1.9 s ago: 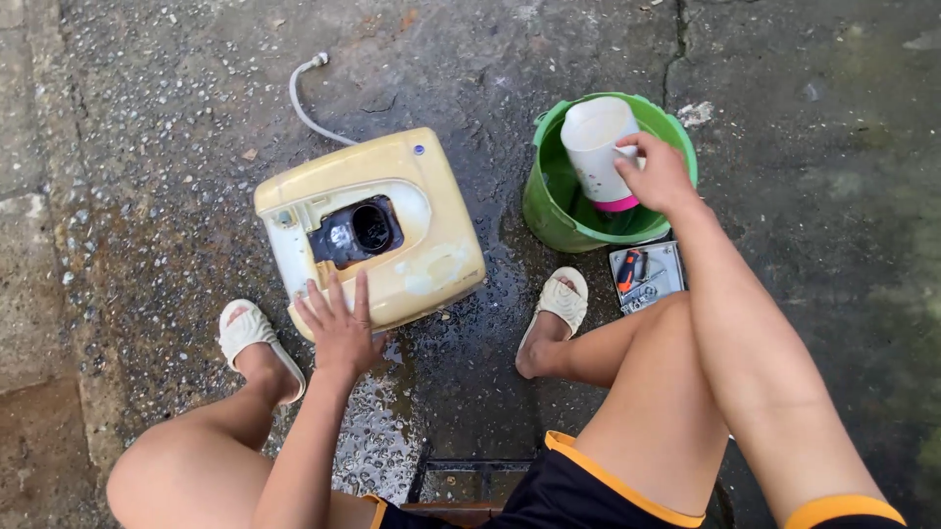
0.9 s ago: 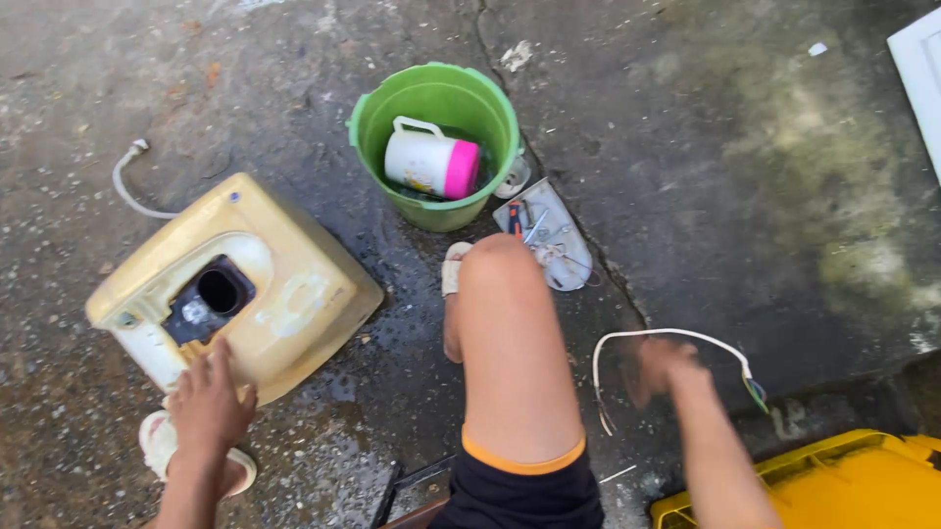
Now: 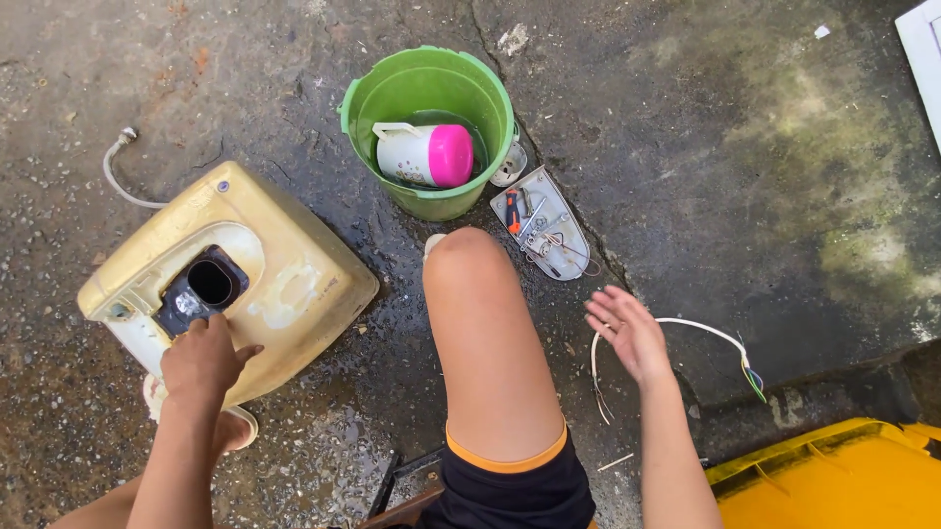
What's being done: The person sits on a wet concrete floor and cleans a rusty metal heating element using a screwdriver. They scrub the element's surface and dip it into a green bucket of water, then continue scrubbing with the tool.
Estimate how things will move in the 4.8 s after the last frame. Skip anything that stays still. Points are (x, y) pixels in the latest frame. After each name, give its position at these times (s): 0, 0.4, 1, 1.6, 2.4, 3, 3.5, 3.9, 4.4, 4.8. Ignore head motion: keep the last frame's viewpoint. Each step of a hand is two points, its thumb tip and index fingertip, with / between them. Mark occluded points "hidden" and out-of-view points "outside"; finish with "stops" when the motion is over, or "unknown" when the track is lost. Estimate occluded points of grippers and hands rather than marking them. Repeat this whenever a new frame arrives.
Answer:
left hand: (257, 349)/(215, 335) (264, 352)/(221, 332) (266, 358)/(220, 337) (270, 367)/(224, 351) (277, 371)/(232, 355) (280, 367)/(235, 351) (283, 373)/(240, 353) (285, 378)/(246, 357) (312, 368)/(268, 345) (318, 358)/(274, 339)
right hand: (613, 305)/(602, 293) (570, 355)/(569, 343) (574, 340)/(571, 330) (548, 264)/(539, 255) (549, 281)/(549, 277) (552, 286)/(552, 282) (552, 266)/(546, 270) (558, 276)/(554, 280) (627, 244)/(620, 249) unknown

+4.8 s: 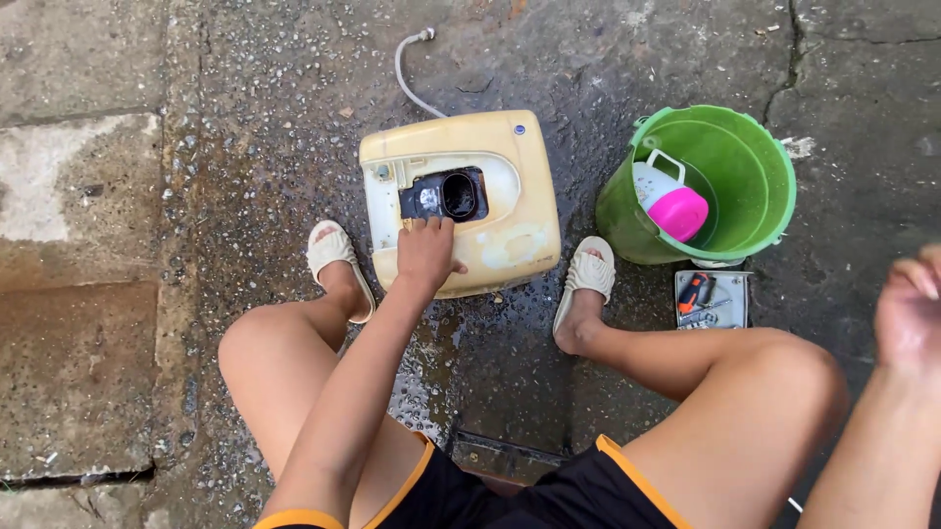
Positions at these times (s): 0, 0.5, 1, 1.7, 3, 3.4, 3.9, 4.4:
white pitcher with pink base: (669, 201) (669, 201) (669, 201) (669, 201) (700, 190) (766, 144) (885, 250) (902, 422)
left hand: (461, 270)/(441, 232) (445, 268)/(442, 235) (441, 268)/(440, 233) (492, 225)/(492, 199) (539, 203)/(538, 176) (541, 202)/(541, 173) (537, 198)/(531, 168) (528, 187)/(524, 158)

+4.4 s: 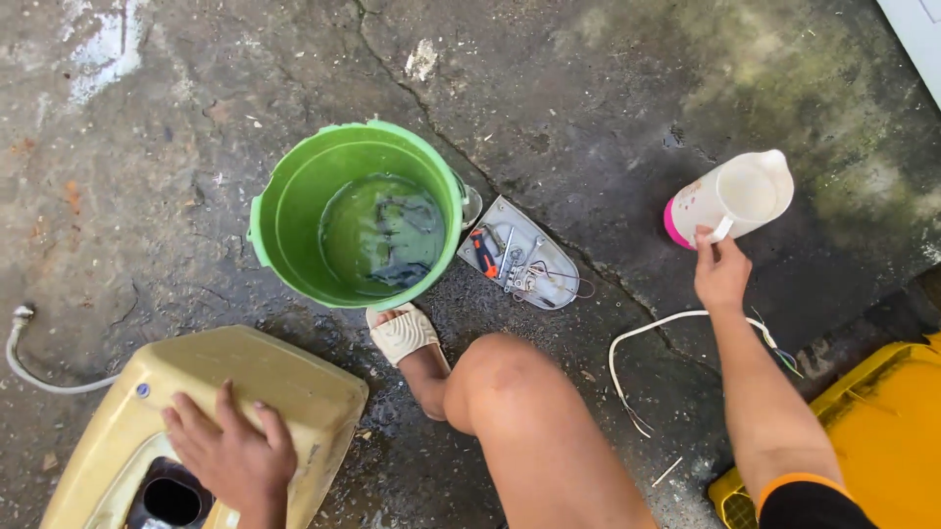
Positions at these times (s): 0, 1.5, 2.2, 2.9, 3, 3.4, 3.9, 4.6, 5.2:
white pitcher with pink base: (726, 201) (750, 227) stops
left hand: (253, 405)/(220, 382) (270, 394)/(241, 373) (288, 484)/(249, 444) (354, 417)/(315, 372) (379, 377)/(348, 325) (423, 295)/(399, 250) (409, 289)/(384, 245) (396, 319)/(374, 275) (390, 314)/(364, 274)
right hand: (699, 237)/(700, 231) (618, 276)/(640, 243) (776, 352)/(777, 336) (889, 349)/(900, 339) (919, 342)/(929, 331) (869, 305)/(879, 295) (730, 293)/(739, 276) (822, 381)/(839, 371) (808, 329)/(822, 320)

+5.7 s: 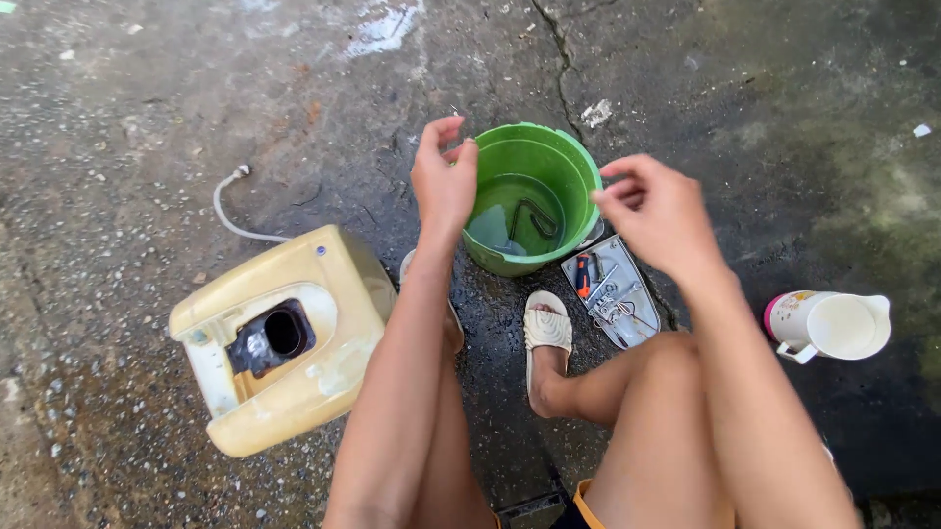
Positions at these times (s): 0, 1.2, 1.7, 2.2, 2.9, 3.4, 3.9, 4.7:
green plastic bucket: (526, 198) (528, 228) (520, 244) (513, 226) stops
left hand: (472, 148)/(464, 122) (463, 87)/(453, 61) (453, 106)/(452, 87) (465, 154)/(468, 144) (484, 229)/(489, 229) (486, 320)/(483, 316) (491, 276)/(498, 263) (541, 171)/(533, 170)
right hand: (604, 206)/(607, 185) (530, 301)/(531, 292) (532, 313)/(531, 310) (618, 244)/(649, 235) (699, 195)/(730, 151) (644, 202)/(668, 138) (633, 207)/(651, 157) (580, 229)/(586, 194)

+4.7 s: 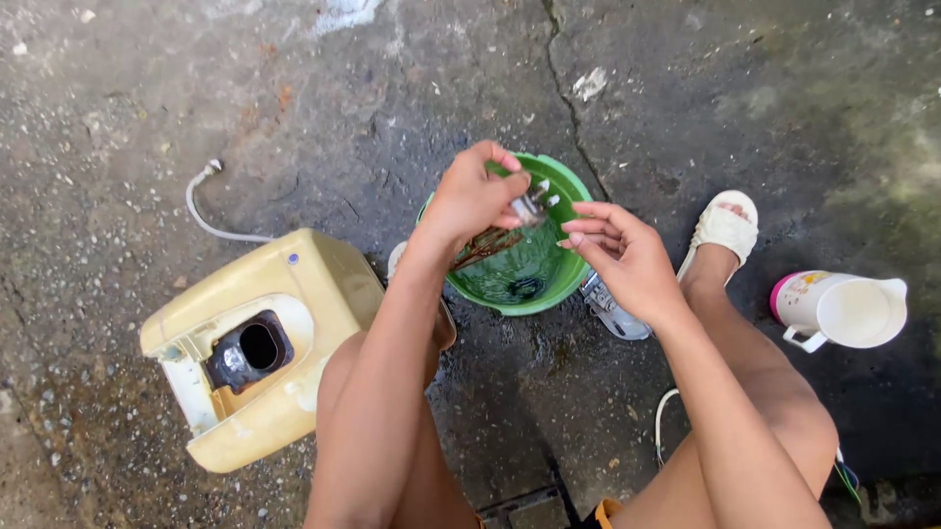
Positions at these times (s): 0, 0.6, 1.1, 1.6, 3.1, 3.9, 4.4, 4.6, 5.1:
rusty metal heating element: (503, 229) (572, 210) (619, 239) (604, 265) (408, 73) (405, 38) (677, 111) (672, 103) (508, 161)
thin metal screwdriver shaft: (593, 263) (593, 263) (593, 263) (593, 263) (593, 263) (592, 245) (730, 172) (729, 204) (755, 213)
left hand: (527, 178)/(519, 174) (554, 155)/(549, 156) (616, 176)/(614, 152) (580, 165)/(597, 164) (413, 121)/(419, 106) (430, 106)/(428, 95) (573, 174)/(578, 137) (602, 205)/(601, 155) (598, 187)/(563, 121)
right hand: (572, 243)/(579, 202) (590, 191)/(601, 136) (632, 170)/(617, 189) (614, 188)/(594, 225) (602, 291)/(598, 289) (609, 250)/(610, 253) (751, 151)/(749, 157) (759, 178)/(746, 174) (774, 190)/(757, 179)

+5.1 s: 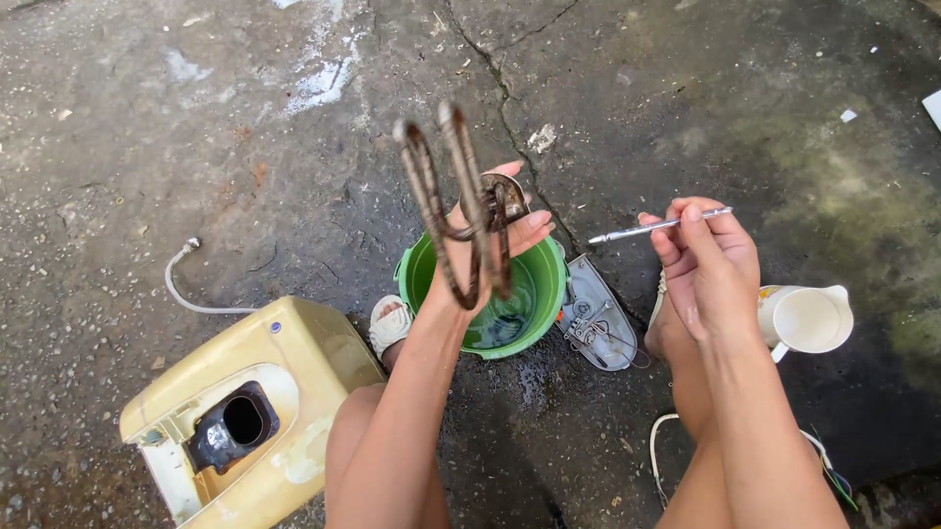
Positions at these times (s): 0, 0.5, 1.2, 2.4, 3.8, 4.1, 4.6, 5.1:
rusty metal heating element: (463, 203) (512, 128) (505, 124) (505, 150) (522, 152) (527, 160) (487, 159) (512, 162)
thin metal screwdriver shaft: (659, 225) (628, 218) (568, 248) (539, 242) (541, 244) (541, 265) (525, 256) (528, 259)
left hand: (543, 219)/(509, 165) (529, 200)/(511, 166) (498, 194)/(507, 159) (493, 180)/(503, 168) (500, 188)/(511, 173) (500, 182)/(509, 166) stops
right hand: (698, 211)/(683, 203) (661, 228)/(647, 220) (579, 270)/(572, 255) (548, 271)/(536, 255) (545, 269)/(531, 253) (547, 272)/(532, 258) (530, 274)/(516, 259) (531, 272)/(518, 255)

